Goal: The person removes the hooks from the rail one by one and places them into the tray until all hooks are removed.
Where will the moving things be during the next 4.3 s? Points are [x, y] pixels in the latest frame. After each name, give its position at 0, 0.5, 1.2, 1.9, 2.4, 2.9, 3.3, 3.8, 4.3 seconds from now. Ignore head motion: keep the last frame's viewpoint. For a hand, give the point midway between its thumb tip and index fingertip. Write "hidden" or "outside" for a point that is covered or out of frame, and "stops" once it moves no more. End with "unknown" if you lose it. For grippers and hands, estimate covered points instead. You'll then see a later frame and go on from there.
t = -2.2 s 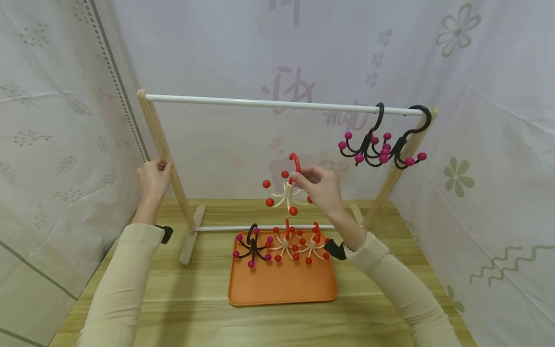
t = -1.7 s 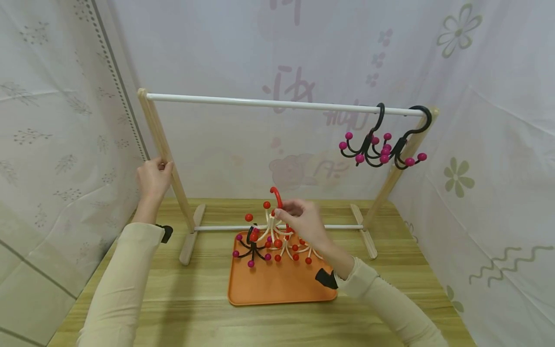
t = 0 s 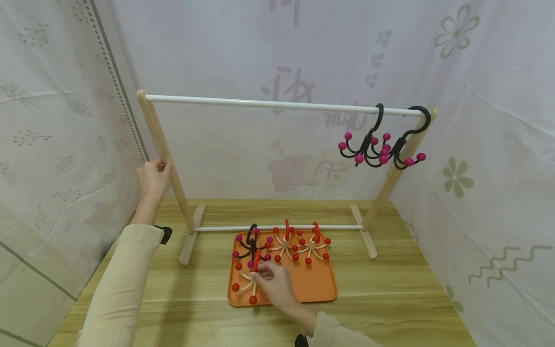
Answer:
right hand: [245, 275] [242, 276] [240, 274] [274, 230] [310, 190] [352, 143] [376, 121] stops

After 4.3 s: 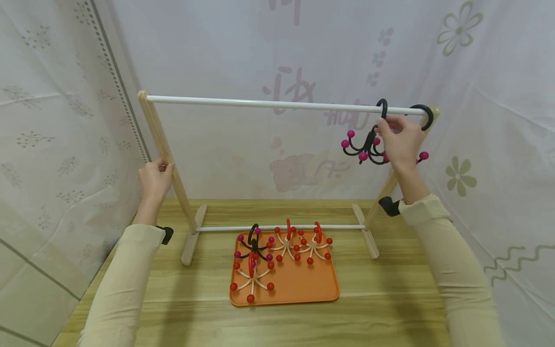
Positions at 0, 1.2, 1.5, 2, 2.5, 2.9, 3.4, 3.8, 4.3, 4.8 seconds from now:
black claw hook with pink balls: [370, 139] [322, 191] [314, 208] [302, 238] [294, 258] [290, 265] stops
right hand: [375, 116] [325, 183] [315, 203] [303, 233] [293, 255] [288, 263] [284, 265] [285, 267] [285, 267] [287, 271]

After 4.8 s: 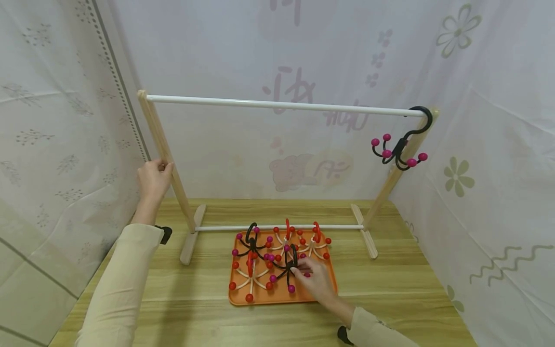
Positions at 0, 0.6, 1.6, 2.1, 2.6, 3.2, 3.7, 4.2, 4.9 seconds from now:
black claw hook with pink balls: [401, 145] [401, 145] [401, 145] [401, 145] [401, 145] [400, 144] [397, 137] [381, 163] [363, 194]
right hand: [286, 271] [287, 272] [362, 171] [422, 121] [426, 120] [418, 120] [416, 117] [396, 148] [374, 183]

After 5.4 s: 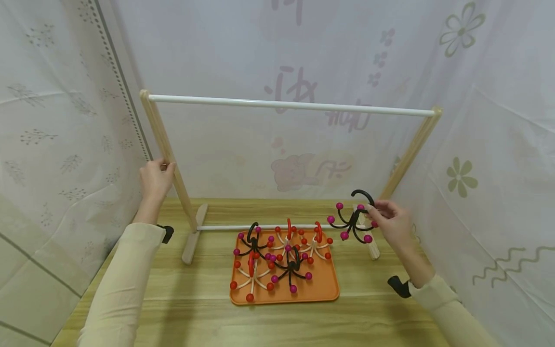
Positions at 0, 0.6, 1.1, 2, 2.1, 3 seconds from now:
black claw hook with pink balls: [354, 218] [339, 252] [327, 265] [321, 270] stops
right hand: [364, 207] [344, 242] [329, 257] [320, 266] [320, 267] [343, 243]

